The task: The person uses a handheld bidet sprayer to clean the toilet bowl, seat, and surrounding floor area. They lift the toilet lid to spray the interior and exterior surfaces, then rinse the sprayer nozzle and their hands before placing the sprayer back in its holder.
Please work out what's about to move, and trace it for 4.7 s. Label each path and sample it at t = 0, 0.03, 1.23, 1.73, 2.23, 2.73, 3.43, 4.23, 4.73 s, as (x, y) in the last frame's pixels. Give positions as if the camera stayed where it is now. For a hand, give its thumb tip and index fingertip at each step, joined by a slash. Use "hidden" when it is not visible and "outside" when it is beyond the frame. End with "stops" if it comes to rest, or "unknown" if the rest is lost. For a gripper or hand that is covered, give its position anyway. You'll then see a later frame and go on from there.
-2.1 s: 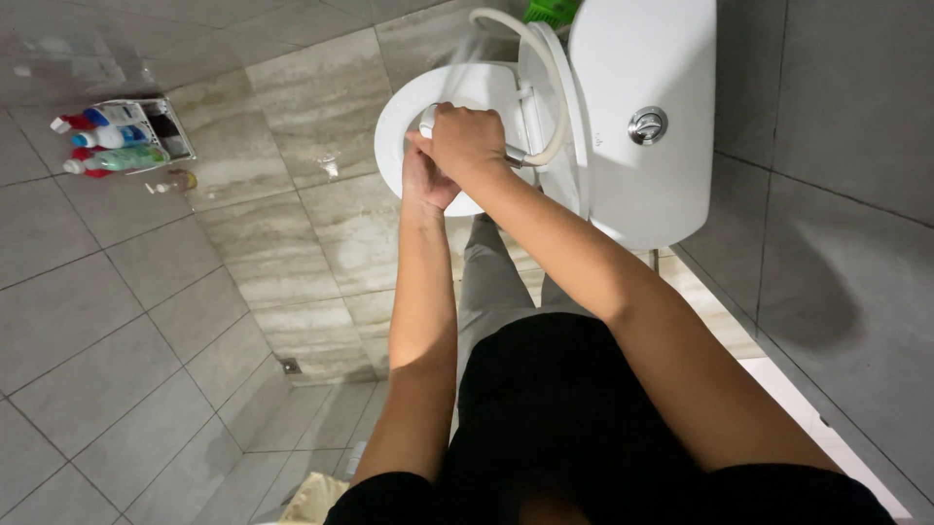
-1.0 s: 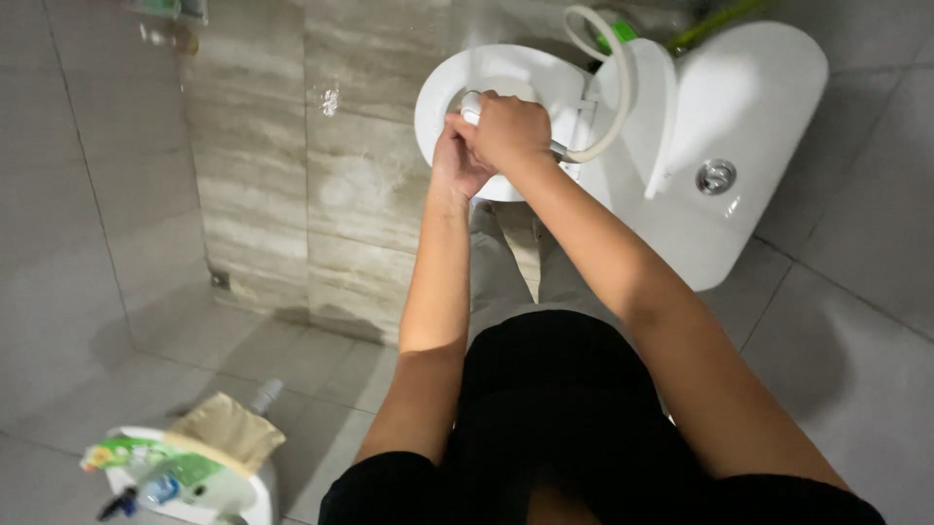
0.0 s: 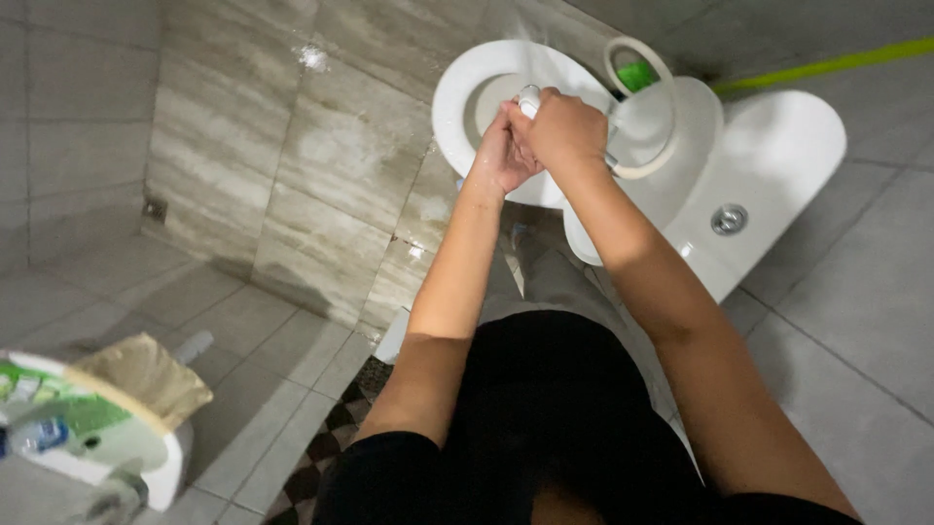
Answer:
white handheld bidet sprayer: (531, 104) (530, 102) (491, 75) (488, 81) (477, 83) (479, 80) (483, 91) (479, 118) (469, 118)
left hand: (508, 101)/(535, 108) (508, 99)/(535, 107) (473, 76)/(497, 80) (464, 83)/(488, 75) (454, 83)/(478, 78) (451, 84)/(477, 78) (453, 91)/(481, 76) (459, 115)/(489, 115) (448, 117)/(479, 112)
right hand: (504, 109)/(546, 113) (503, 107)/(546, 112) (464, 80)/(508, 83) (464, 87)/(499, 85) (454, 91)/(476, 78) (458, 93)/(472, 74) (462, 101)/(477, 79) (457, 124)/(482, 124) (444, 125)/(460, 115)

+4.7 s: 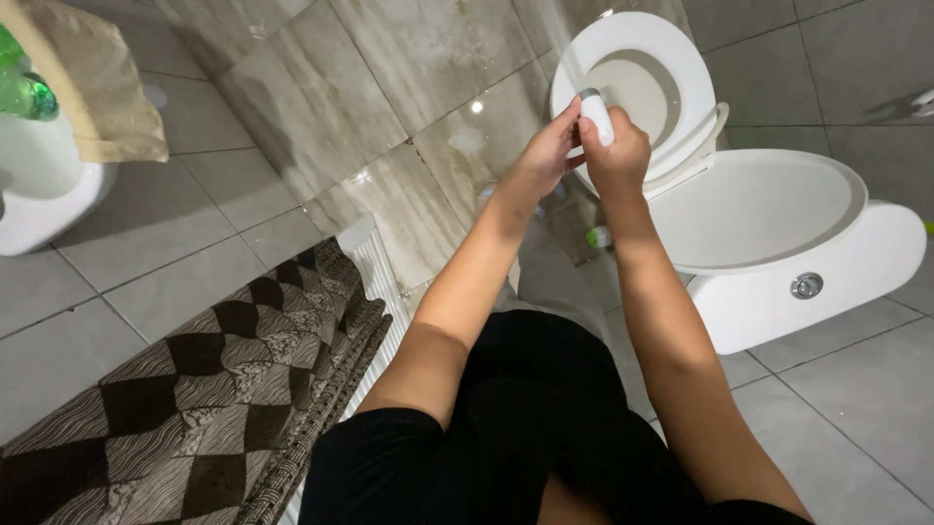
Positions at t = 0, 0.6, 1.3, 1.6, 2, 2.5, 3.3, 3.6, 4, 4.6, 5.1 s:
white handheld bidet sprayer: (597, 118) (607, 116) (612, 118) (604, 119) (594, 115) (597, 117) (595, 115) (621, 126) (644, 158) (612, 180) (572, 186)
left hand: (573, 101)/(599, 112) (583, 97)/(610, 107) (588, 100)/(612, 110) (580, 103)/(606, 113) (570, 102)/(594, 110) (574, 101)/(596, 112) (573, 101)/(596, 113) (597, 110)/(620, 127) (623, 139)/(637, 164) (586, 165)/(611, 181) (488, 125)/(482, 118)
right hand: (581, 117)/(596, 113) (591, 115)/(610, 107) (597, 116)/(613, 112) (589, 118)/(608, 119) (581, 116)/(599, 115) (583, 117)/(603, 121) (583, 117)/(601, 122) (605, 127)/(624, 136) (635, 154)/(648, 169) (597, 181)/(612, 194) (560, 190)/(575, 194)

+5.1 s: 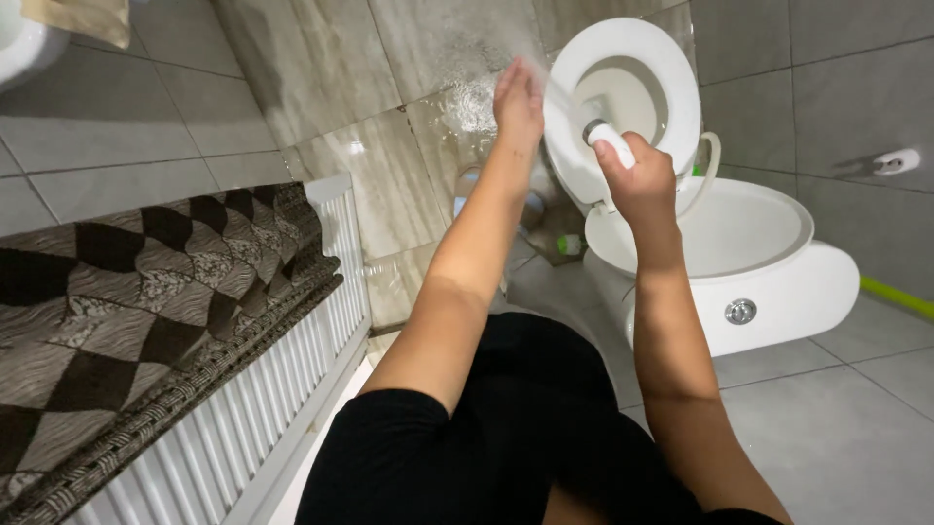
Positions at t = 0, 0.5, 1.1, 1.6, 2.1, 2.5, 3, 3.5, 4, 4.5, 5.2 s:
white handheld bidet sprayer: (611, 144) (614, 142) (586, 164) (538, 189) (489, 222) (443, 239) (545, 172) (573, 163) (672, 174) (749, 195) (730, 161)
left hand: (526, 68)/(521, 59) (554, 127)/(570, 110) (561, 184)/(577, 171) (563, 211)/(569, 200) (527, 229)/(525, 216) (478, 250)/(481, 235) (544, 195)/(558, 194) (546, 164)/(573, 168) (682, 195)/(679, 180) (766, 222)/(757, 221) (749, 178)/(742, 183)
right hand: (599, 145)/(610, 154) (606, 141)/(609, 151) (581, 173)/(583, 167) (532, 191)/(540, 196) (477, 226)/(494, 228) (430, 246)/(456, 241) (522, 174)/(552, 183) (555, 165)/(581, 175) (654, 177)/(676, 194) (736, 193)/(743, 213) (720, 152)/(730, 175)

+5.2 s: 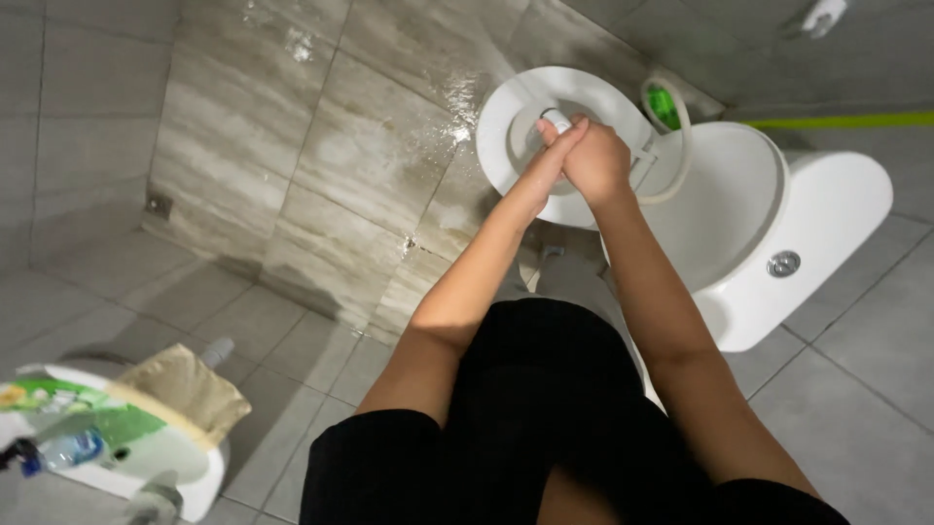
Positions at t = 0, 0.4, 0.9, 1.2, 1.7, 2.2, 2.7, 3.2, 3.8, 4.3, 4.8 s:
white handheld bidet sprayer: (558, 124) (473, 140) (453, 154) (458, 159) (416, 245) (411, 277) (422, 287) (421, 294) (423, 298) (420, 300) (407, 315)
left hand: (577, 125)/(590, 130) (493, 135)/(515, 140) (471, 149)/(487, 153) (486, 163)/(491, 159) (440, 240)/(446, 224) (435, 274)/(442, 258) (451, 281)/(456, 270) (452, 287)/(457, 280) (455, 292)/(459, 283) (450, 295)/(453, 283) (436, 308)/(440, 298)
right hand: (537, 125)/(570, 132) (456, 145)/(489, 141) (435, 164)/(473, 167) (439, 174)/(472, 175) (402, 263)/(435, 248) (402, 294)/(430, 276) (409, 310)/(440, 286) (412, 318)/(441, 289) (414, 320)/(445, 291) (411, 323)/(444, 292) (401, 340)/(429, 308)

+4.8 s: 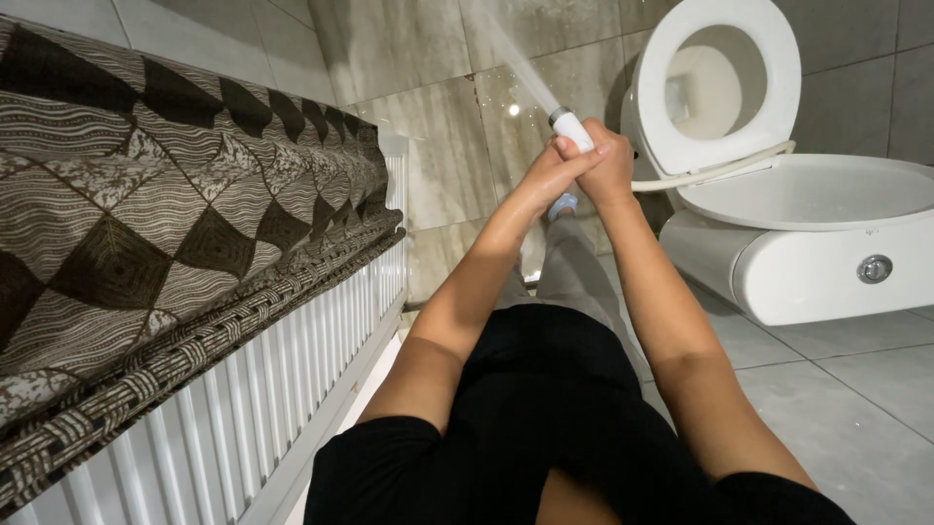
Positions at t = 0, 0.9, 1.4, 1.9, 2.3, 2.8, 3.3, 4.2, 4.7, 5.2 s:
white handheld bidet sprayer: (572, 130) (578, 126) (644, 98) (794, 99) (897, 113) outside outside outside (917, 118) outside
left hand: (602, 148)/(601, 147) (599, 132)/(605, 135) (662, 111)/(663, 125) (805, 118)/(792, 134) (897, 136)/(868, 159) outside outside outside (894, 133)/(862, 146) (911, 123)/(869, 140)
right hand: (552, 138)/(583, 144) (561, 132)/(586, 141) (626, 96)/(650, 123) (781, 88)/(786, 129) (895, 93)/(880, 140) outside outside outside outside outside

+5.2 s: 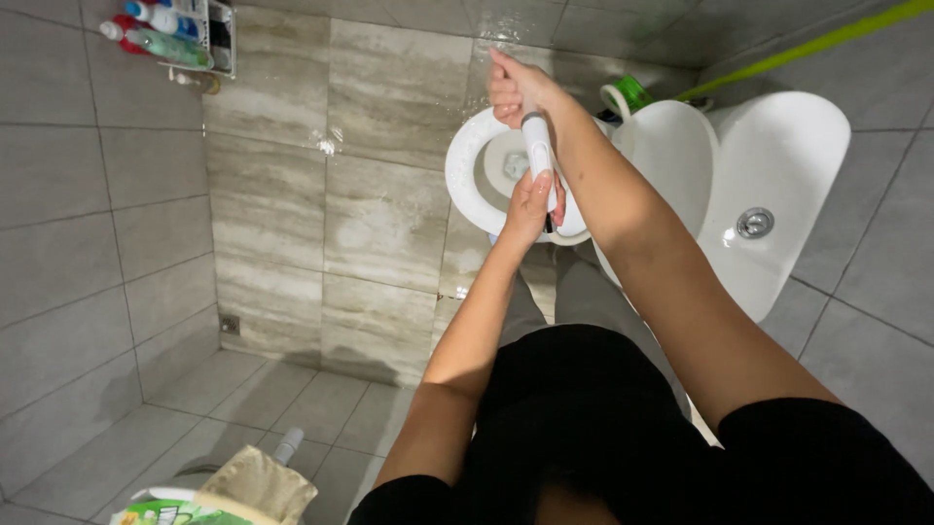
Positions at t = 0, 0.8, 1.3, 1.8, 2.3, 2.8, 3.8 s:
white handheld bidet sprayer: (539, 147) (584, 55) (547, 6) outside outside outside (571, 1)
left hand: (544, 172)/(556, 185) (616, 84)/(614, 79) (583, 12)/outside outside outside outside (602, 44)/(560, 13)
right hand: (491, 47)/(499, 73) (600, 80)/(610, 41) (603, 102)/(615, 69) (582, 73)/(591, 44) (571, 47)/(573, 24) outside (869, 51)/outside

